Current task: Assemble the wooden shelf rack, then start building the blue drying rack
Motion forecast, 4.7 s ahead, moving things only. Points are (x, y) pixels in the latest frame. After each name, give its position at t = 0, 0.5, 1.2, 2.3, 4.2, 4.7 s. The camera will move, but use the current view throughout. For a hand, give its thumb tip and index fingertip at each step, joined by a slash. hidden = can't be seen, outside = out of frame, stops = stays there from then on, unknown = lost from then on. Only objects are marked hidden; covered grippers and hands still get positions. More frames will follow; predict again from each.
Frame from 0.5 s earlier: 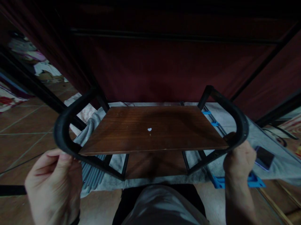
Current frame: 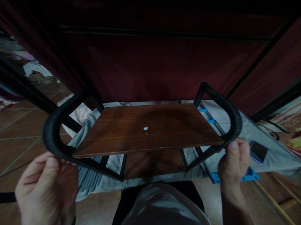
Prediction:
right hand: (234, 143)/(223, 144) (223, 123)/(215, 124) (214, 117)/(210, 117) (211, 123)/(208, 124) (204, 141)/(204, 142) (204, 160)/(202, 160)

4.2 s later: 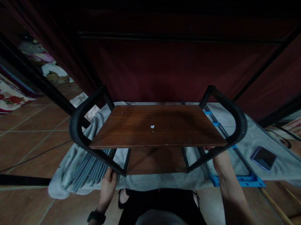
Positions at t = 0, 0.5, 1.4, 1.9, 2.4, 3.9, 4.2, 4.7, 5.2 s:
left hand: (115, 172)/(117, 172) (120, 182)/(121, 183) (148, 187)/(147, 186) (142, 191)/(145, 187) (129, 188)/(133, 186) (125, 187)/(128, 185) stops
right hand: (207, 142)/(207, 143) (207, 162)/(205, 162) (179, 189)/(175, 185) (179, 188)/(176, 185) (189, 187)/(185, 184) (199, 179)/(196, 174) stops

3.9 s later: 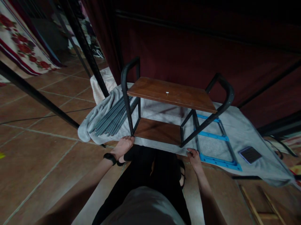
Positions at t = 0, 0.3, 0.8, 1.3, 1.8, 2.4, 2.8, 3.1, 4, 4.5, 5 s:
left hand: (131, 143)/(133, 143) (132, 141)/(132, 143) (131, 141)/(131, 142) (131, 143)/(131, 143) (141, 147)/(141, 150) (164, 158)/(160, 161) (163, 157)/(160, 159) (161, 149)/(158, 155) (120, 89)/(118, 88) (121, 80)/(121, 82) (125, 83)/(125, 83)
right hand: (188, 153)/(187, 151) (188, 153)/(187, 150) (189, 152)/(187, 150) (189, 152)/(187, 150) (184, 154)/(183, 152) (163, 158)/(163, 162) (163, 156)/(163, 162) (169, 152)/(167, 156) (224, 113)/(220, 112) (230, 103)/(220, 105) (229, 101)/(221, 103)

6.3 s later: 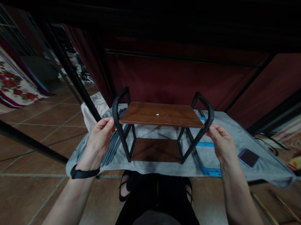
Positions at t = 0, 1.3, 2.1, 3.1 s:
wooden shelf rack with black frame: (160, 117) (159, 117) (157, 117) (217, 109)
left hand: (116, 120)/(114, 120) (117, 116)/(113, 113) (113, 96)/(122, 100) (148, 41)/(154, 55)
right hand: (210, 126)/(208, 127) (210, 122)/(208, 124) (205, 105)/(202, 104) outside

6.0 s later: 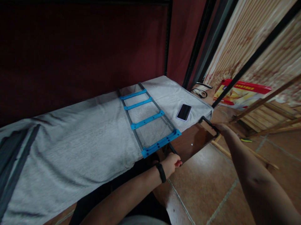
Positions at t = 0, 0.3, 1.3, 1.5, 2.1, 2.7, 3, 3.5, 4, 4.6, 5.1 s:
blue and grey ladder-shaped rack frame: (147, 119) (147, 119) (147, 119) (147, 119) (147, 119) (147, 121) (147, 120) (145, 121) (146, 123) (141, 133) (107, 150)
left hand: (180, 161)/(179, 158) (181, 157)/(179, 157) (179, 155)/(178, 156) (174, 165)/(172, 166) (130, 153)/(131, 150) (143, 149)/(141, 149) (144, 150)/(140, 150) (141, 151)/(137, 151) (130, 132)/(129, 134) (118, 112)/(118, 115) (75, 128)/(75, 131)
right hand: (211, 124)/(211, 126) (209, 124)/(211, 126) (208, 123)/(207, 123) (212, 123)/(209, 122) (181, 126)/(180, 123) (175, 129)/(173, 125) (175, 129)/(174, 126) (174, 130)/(173, 127) (172, 133)/(172, 130) (168, 149)/(168, 147) (139, 162)/(141, 156)

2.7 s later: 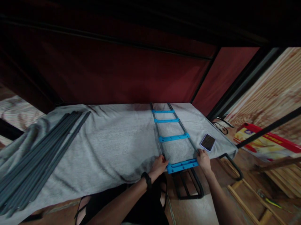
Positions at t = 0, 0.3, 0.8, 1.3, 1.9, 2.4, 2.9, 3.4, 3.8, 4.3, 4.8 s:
blue and grey ladder-shaped rack frame: (174, 137) (174, 137) (173, 137) (173, 139) (167, 147) (138, 151) (113, 157) (111, 153) stops
left hand: (167, 162)/(166, 161) (169, 164)/(165, 162) (167, 164)/(163, 162) (160, 142)/(158, 144) (153, 121)/(153, 124) (121, 124)/(121, 126) (93, 130)/(95, 132) (96, 128)/(97, 130) (96, 139)/(97, 131) (95, 136)/(97, 129) (121, 128)/(126, 122)
right hand: (199, 154)/(196, 150) (200, 155)/(198, 151) (199, 155)/(197, 152) (197, 158)/(195, 154) (193, 172)/(191, 170) (166, 173)/(165, 168) (139, 176)/(139, 172) (135, 175)/(135, 169) (135, 175)/(134, 168) (133, 171)/(133, 164) (131, 162)/(133, 156)

